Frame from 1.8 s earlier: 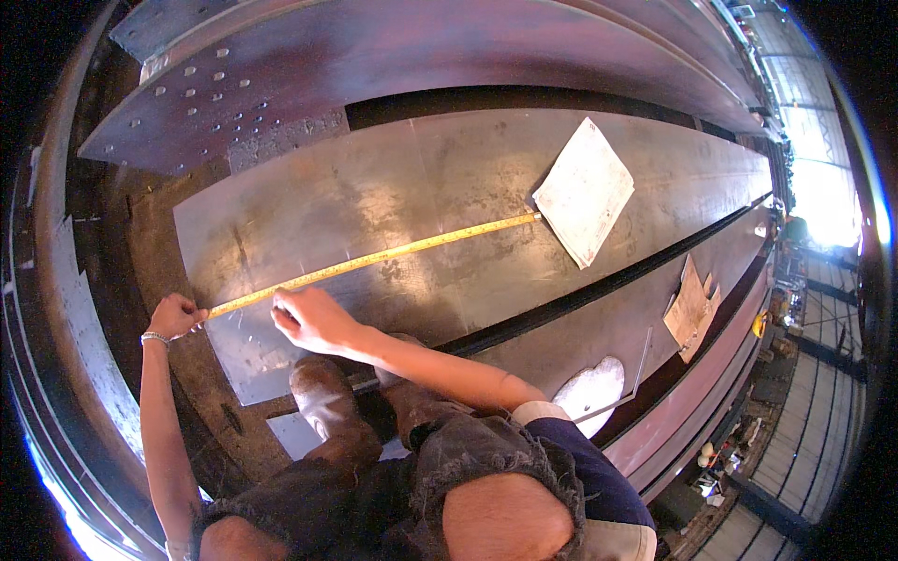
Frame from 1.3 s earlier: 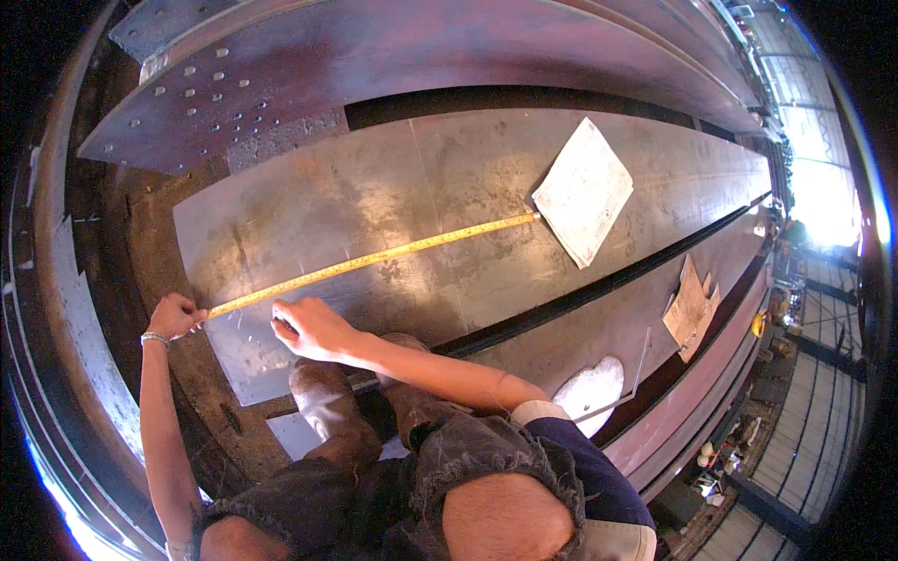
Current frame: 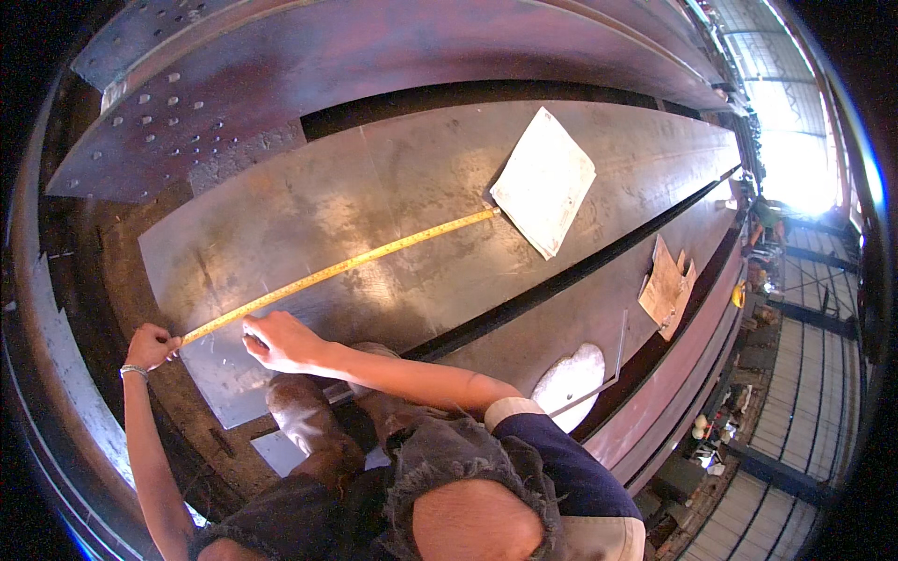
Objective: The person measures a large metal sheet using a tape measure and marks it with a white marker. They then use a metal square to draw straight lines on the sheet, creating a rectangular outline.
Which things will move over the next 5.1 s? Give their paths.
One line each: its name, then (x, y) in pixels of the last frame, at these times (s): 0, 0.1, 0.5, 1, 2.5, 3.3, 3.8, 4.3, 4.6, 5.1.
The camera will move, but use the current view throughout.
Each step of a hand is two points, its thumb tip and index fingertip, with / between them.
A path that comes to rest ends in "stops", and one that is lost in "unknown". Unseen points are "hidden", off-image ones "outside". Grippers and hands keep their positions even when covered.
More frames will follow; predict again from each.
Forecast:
yellow tape measure: (334, 269) (333, 270) (329, 270) (300, 285) (276, 292) (268, 296) (265, 296) (261, 299) stops
white chalk marker: (247, 334) (247, 334) (248, 333) (283, 258) (272, 275) (266, 284) (263, 285) (259, 287) (255, 290) (253, 293)
right hand: (251, 344)/(255, 332) (250, 342)/(255, 334) (250, 341)/(256, 334) (276, 249)/(280, 256) (264, 276)/(272, 279) (255, 278)/(263, 279) (252, 281)/(260, 281) (249, 285)/(256, 282) (245, 287)/(252, 284) (242, 288)/(249, 286)

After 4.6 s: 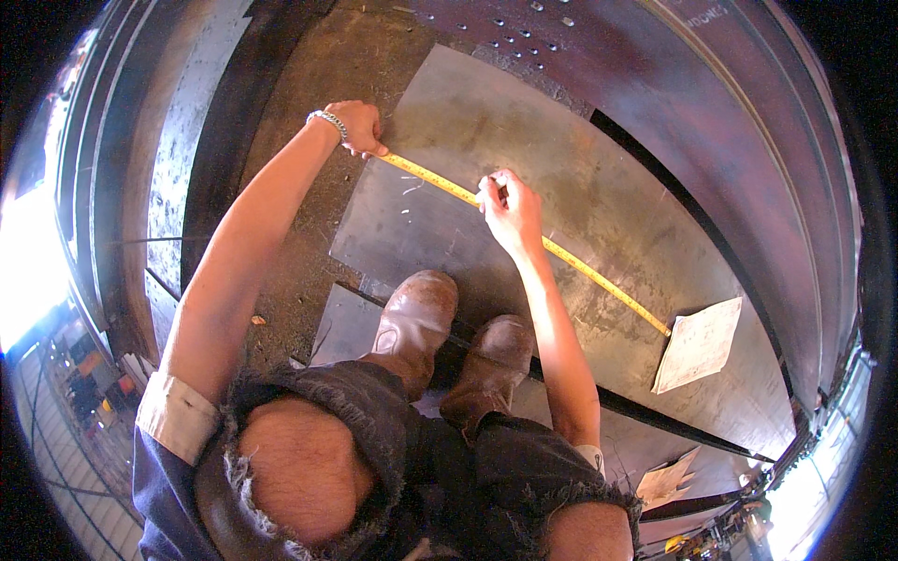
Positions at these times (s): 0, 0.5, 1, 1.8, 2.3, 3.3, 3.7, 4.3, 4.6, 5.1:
yellow tape measure: (469, 198) (466, 196) (466, 194) (461, 192) (454, 188) stops
white chalk marker: (487, 192) (484, 192) (482, 189) (475, 186) (466, 178) stops
right hand: (485, 181)/(488, 185) (480, 179)/(484, 183) (478, 176)/(482, 181) (472, 173)/(476, 177) (466, 161)/(466, 173) (469, 162)/(469, 176) (469, 163)/(470, 177) (475, 160)/(474, 170) (474, 164)/(473, 177) (470, 164)/(470, 178)

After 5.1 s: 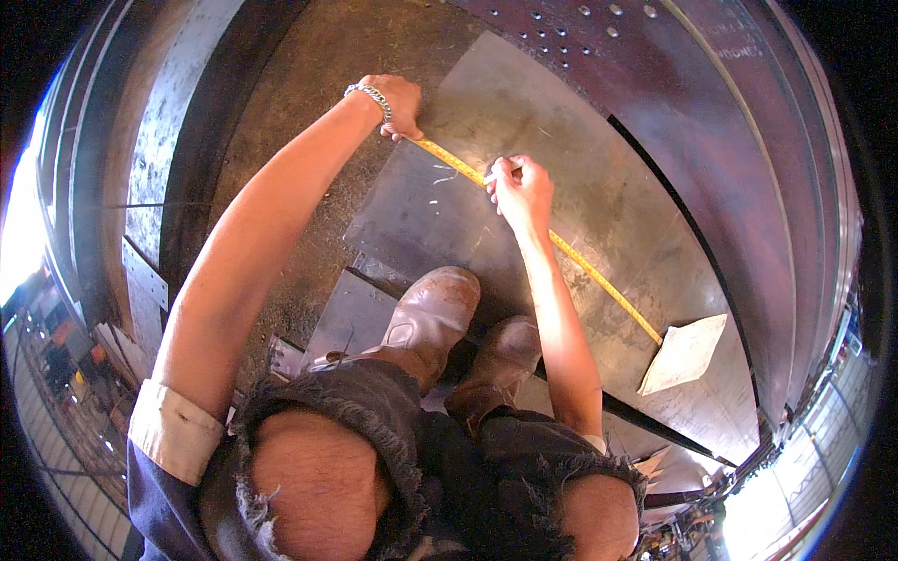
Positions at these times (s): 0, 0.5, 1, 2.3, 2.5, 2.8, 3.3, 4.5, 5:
yellow tape measure: (477, 178) (495, 192) (544, 236) (485, 190) (484, 188) (478, 184) (485, 187) (535, 226) (531, 219)
white chalk marker: (495, 177) (532, 158) hidden (512, 172) (506, 173) (498, 173) (488, 150) (446, 150) (443, 143)
right hand: (500, 160)/(497, 174) (527, 146)/(530, 154) (499, 160)/(502, 163) (520, 163)/(513, 167) (513, 165)/(507, 169) (505, 161)/(498, 166) (493, 138)/(487, 147) (452, 131)/(448, 144) (449, 125)/(445, 141)

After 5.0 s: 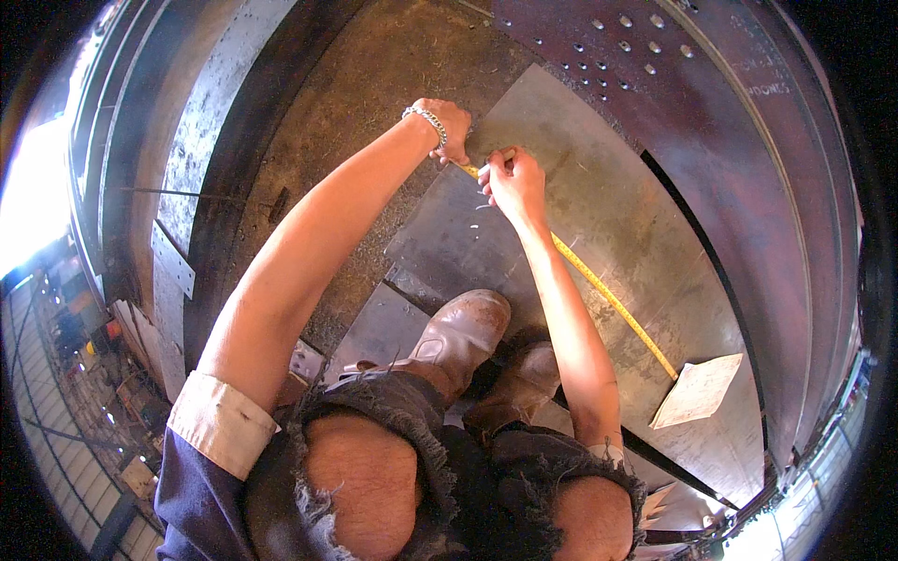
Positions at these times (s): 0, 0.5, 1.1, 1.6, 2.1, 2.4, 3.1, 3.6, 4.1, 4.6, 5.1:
yellow tape measure: (564, 250) (561, 247) (571, 257) (563, 249) (526, 216) (528, 217) (567, 271) (564, 306) (586, 314) (616, 242) (601, 439)
white chalk marker: (487, 170) (488, 168) (491, 167) (489, 170) (545, 131) (548, 151) (658, 335) hidden hidden hidden hidden
left hand: (463, 168)/(441, 161) (464, 169)/(441, 161) (457, 167)/(445, 158) (461, 168)/(444, 158) (460, 167)/(442, 161) (466, 167)/(443, 161) (443, 169)/(422, 162) (391, 188)/(374, 181) (483, 286)/(483, 251) (601, 275)/(600, 242) (632, 383)/(643, 347)
right hand: (494, 153)/(489, 168) (490, 152)/(487, 167) (499, 148)/(494, 163) (492, 152)/(491, 167) (536, 129)/(539, 127) (548, 143)/(545, 147) (657, 320)/(662, 317) (605, 362)/(624, 351) (532, 305)/(552, 293) (523, 305)/(582, 276) (579, 434)/(598, 445)

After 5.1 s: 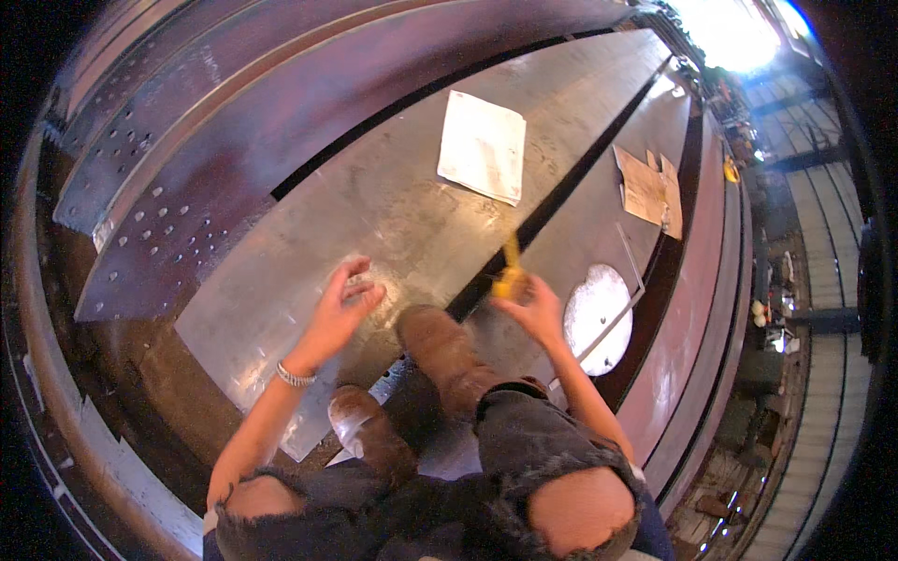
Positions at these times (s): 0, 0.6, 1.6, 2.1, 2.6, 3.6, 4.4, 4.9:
yellow tape measure: (509, 278) (564, 323) stops
L-shaped metal square: (640, 292) (640, 292) (593, 71) (321, 263) (417, 186) (335, 255) (336, 265) (338, 265)
left hand: (381, 292)/(372, 262) (159, 208)/(167, 209) (323, 64)/(289, 59) (216, 225)/(197, 223) (159, 196)/(164, 211) (239, 246)/(235, 244) stops
right hand: (498, 305)/(522, 278) (579, 359)/(589, 376) (592, 332)/(601, 327) (389, 345)/(396, 340) (452, 322)/(462, 322) (414, 337)/(426, 332) (428, 352)/(433, 352) (428, 348)/(432, 349)

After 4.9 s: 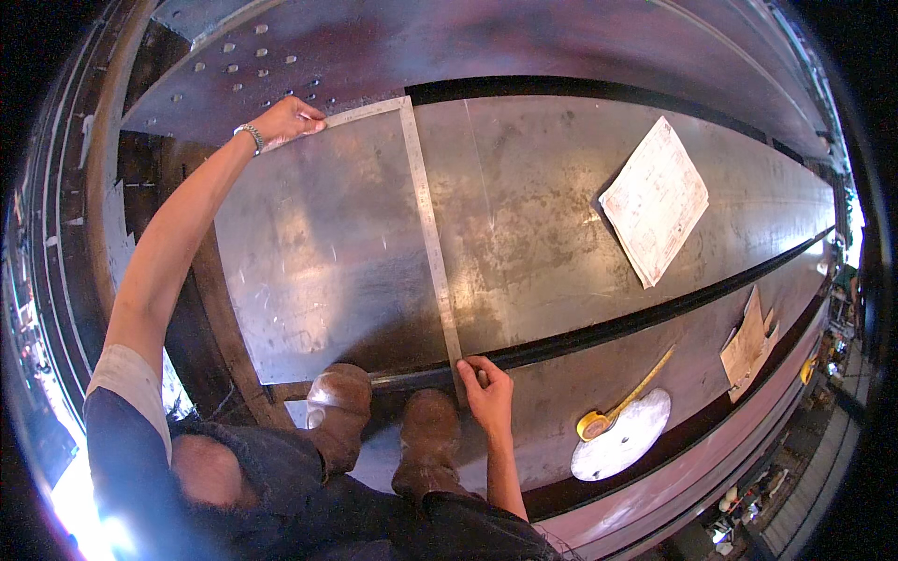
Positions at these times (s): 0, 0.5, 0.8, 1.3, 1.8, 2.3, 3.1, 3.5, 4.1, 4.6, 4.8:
white chalk marker: hidden hidden (510, 366) (511, 242) (484, 201) (503, 212) (514, 222) (506, 220) (505, 216) (435, 124) (417, 113)
right hand: (462, 364)/(466, 364) (471, 361)/(473, 363) (525, 335)/(517, 333) (517, 255)/(511, 244) (492, 221)/(493, 201) (508, 231)/(507, 216) (516, 240)/(515, 225) (506, 239)/(507, 226) (504, 235)/(506, 223) (438, 154)/(445, 130) (420, 137)/(427, 118)

